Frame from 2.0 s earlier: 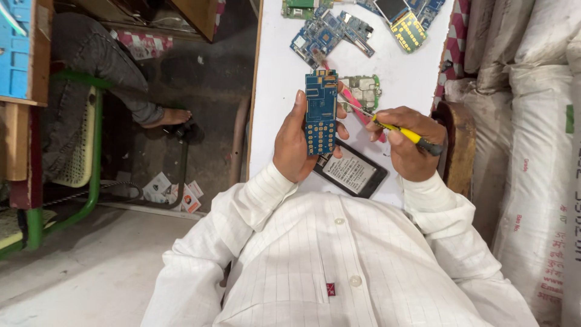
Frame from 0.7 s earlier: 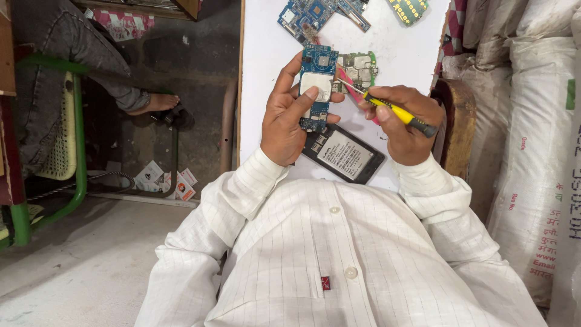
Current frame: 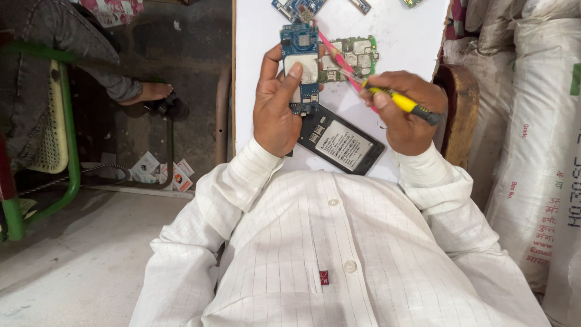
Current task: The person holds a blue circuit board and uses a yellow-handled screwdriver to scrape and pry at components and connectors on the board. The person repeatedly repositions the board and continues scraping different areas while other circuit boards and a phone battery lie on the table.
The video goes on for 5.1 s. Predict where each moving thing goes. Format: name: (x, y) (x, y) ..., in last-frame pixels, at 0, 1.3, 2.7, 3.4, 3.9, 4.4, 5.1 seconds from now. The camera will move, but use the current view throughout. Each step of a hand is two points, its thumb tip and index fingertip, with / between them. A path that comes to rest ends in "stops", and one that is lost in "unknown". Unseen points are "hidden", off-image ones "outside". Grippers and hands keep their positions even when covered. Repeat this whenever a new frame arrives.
blue circuit board with silver shield: (300, 69) (323, 82) (327, 97) (311, 79) (331, 90) (338, 79) (329, 72)
yellow-handled screwdriver: (396, 99) (382, 90) (393, 90) (371, 106) (369, 114) (365, 113) (358, 111)
pink brush: (340, 60) (340, 60) (340, 60) (340, 60) (306, 62) (323, 65) (323, 65)
left hand: (298, 69)/(297, 43) (318, 86)/(308, 78) (323, 103)/(330, 84) (307, 88)/(281, 43) (327, 104)/(294, 61) (322, 86)/(309, 56) (308, 72)/(305, 52)
right hand: (378, 93)/(373, 81) (368, 86)/(359, 80) (371, 84)/(372, 70) (349, 111)/(353, 101) (348, 117)/(344, 113) (345, 116)/(341, 115) (337, 113)/(345, 114)

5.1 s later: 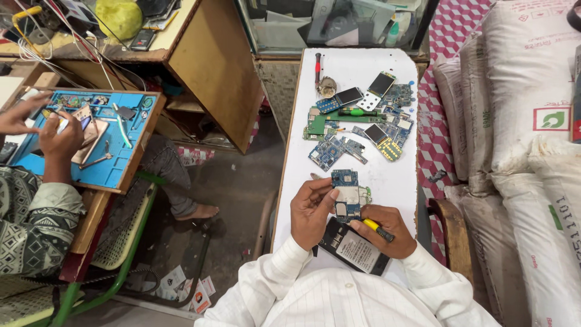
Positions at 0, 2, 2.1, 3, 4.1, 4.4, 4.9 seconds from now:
blue circuit board with silver shield: (347, 195) (361, 172) (362, 170) (364, 169) (340, 168) stops
yellow-handled screwdriver: (370, 224) (391, 204) (392, 202) (391, 204) (386, 208) (388, 209) (391, 211)
right hand: (354, 224)/(361, 226) (378, 196)/(372, 206) (379, 196)/(373, 205) (378, 197)/(371, 203) (378, 203)/(374, 195) stops

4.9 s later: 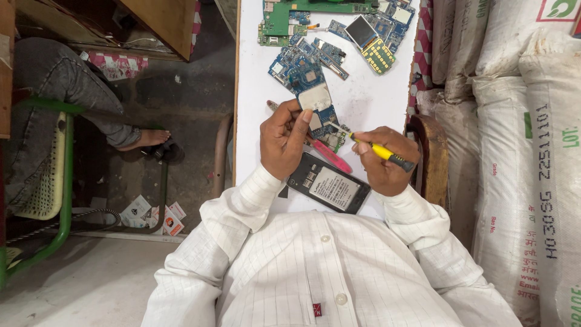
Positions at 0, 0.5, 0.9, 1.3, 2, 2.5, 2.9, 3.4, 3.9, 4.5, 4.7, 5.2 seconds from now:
blue circuit board with silver shield: (315, 98) (306, 91) (301, 90) (293, 105) (286, 108) (286, 111) (287, 111) (293, 116) (306, 123) (318, 120) (326, 127) (328, 121)
yellow-handled screwdriver: (377, 150) (357, 154) (376, 137) (383, 129) (382, 127) (382, 126) (382, 126) (383, 128) (382, 129) (367, 124) (378, 123) (378, 119)
left hand: (307, 113)/(312, 104) (299, 107)/(303, 97) (295, 100)/(298, 97) (291, 102)/(292, 103) (282, 99)/(289, 97) (272, 95)/(287, 80) (271, 97)/(276, 62) (280, 101)/(293, 69) (309, 112)/(311, 83) (318, 116)/(300, 93) (322, 125)/(311, 105) (323, 127)/(316, 103)
right hand: (364, 141)/(359, 135) (347, 150)/(343, 141) (365, 133)/(360, 124) (373, 125)/(367, 114) (371, 125)/(368, 112) (372, 124)/(369, 110) (372, 124)/(370, 110) (372, 124)/(367, 112) (373, 126)/(365, 115) (349, 130)/(350, 115) (361, 124)/(362, 111) (362, 121)/(361, 106)

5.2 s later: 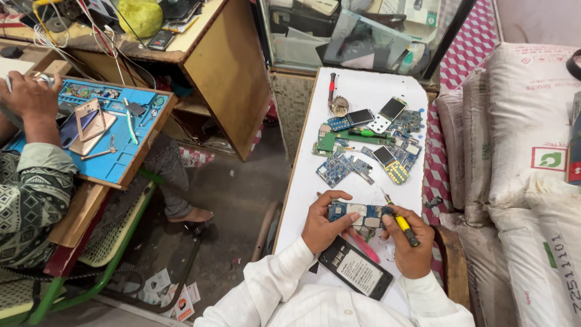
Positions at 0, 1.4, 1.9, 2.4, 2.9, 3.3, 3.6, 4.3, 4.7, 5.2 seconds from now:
blue circuit board with silver shield: (360, 215) (336, 198) (343, 206) (343, 205) (346, 207) (346, 208) (349, 211) (334, 208) stops
yellow-handled screwdriver: (399, 220) (383, 237) (379, 234) (379, 236) (381, 230) (380, 235) (385, 232) (388, 235) (365, 239) (361, 242)
left hand: (355, 218)/(351, 200) (349, 212)/(335, 185) (354, 219)/(344, 192) (353, 219)/(343, 193) (353, 224)/(349, 195) (355, 224)/(350, 196) (356, 229)/(354, 200) (320, 196)/(330, 175) (315, 187)/(334, 173) (320, 193)/(336, 174)
right hand: (386, 219)/(386, 209) (377, 238)/(378, 223) (375, 233)/(373, 217) (375, 237)/(372, 225) (377, 229)/(373, 217) (374, 237)/(368, 222) (381, 233)/(372, 219) (382, 238)/(379, 222) (360, 241)/(356, 223) (358, 243)/(350, 227)

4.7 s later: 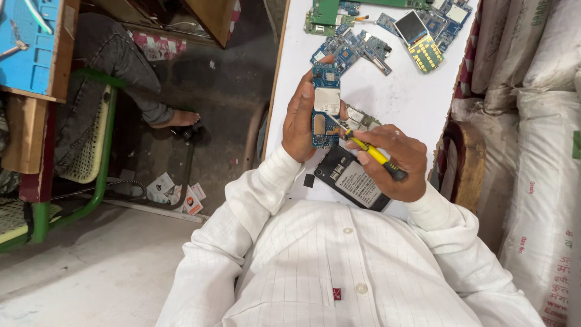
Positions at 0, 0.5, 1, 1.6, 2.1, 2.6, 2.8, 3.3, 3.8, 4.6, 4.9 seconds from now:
blue circuit board with silver shield: (327, 103) (331, 106) (323, 104) (319, 103) (319, 103) (328, 107) (328, 108) (328, 111) (335, 113) (331, 113) (327, 110)
yellow-handled screwdriver: (369, 150) (364, 153) (372, 155) (375, 150) (373, 154) (365, 156) (361, 159) (359, 161) (381, 142) (405, 118) (403, 121)
left hand: (303, 83)/(331, 57) (311, 91)/(334, 59) (304, 91)/(324, 60) (297, 80)/(325, 60) (296, 82)/(325, 63) (305, 87)/(333, 61) (305, 90)/(333, 63) (307, 93)/(335, 67) (316, 100)/(344, 68) (313, 93)/(340, 71) (307, 89)/(334, 70)
right hand: (362, 152)/(359, 130) (359, 154)/(351, 136) (364, 153)/(356, 138) (369, 150)/(364, 133) (368, 154)/(361, 136) (357, 156)/(352, 140) (353, 159)/(348, 145) (350, 159)/(345, 148) (370, 135)/(364, 130) (394, 108)/(382, 109) (395, 114)/(383, 111)

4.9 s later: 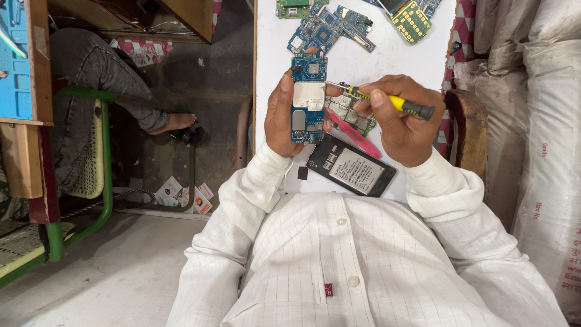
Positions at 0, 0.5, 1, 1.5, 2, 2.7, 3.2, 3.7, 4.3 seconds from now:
blue circuit board with silver shield: (309, 97) (301, 93) (297, 90) (299, 90) (309, 88) (346, 101) (342, 101) (340, 98) (340, 95)
yellow-handled screwdriver: (387, 99) (365, 119) (359, 131) (354, 140) (383, 109) (376, 101) (373, 109) (372, 115) (372, 115)
left hand: (283, 78)/(311, 53) (273, 72)/(309, 66) (267, 72)/(298, 50) (269, 74)/(298, 47) (291, 70)/(310, 60) (338, 100)/(331, 108) (335, 100)/(330, 107) stops
right hand: (377, 93)/(365, 91) (352, 113)/(349, 103) (347, 125)/(344, 118) (343, 135)/(337, 128) (369, 106)/(361, 90) (359, 100)/(358, 101) (355, 106)/(353, 115) (351, 113)/(352, 122) (352, 117)/(354, 125)

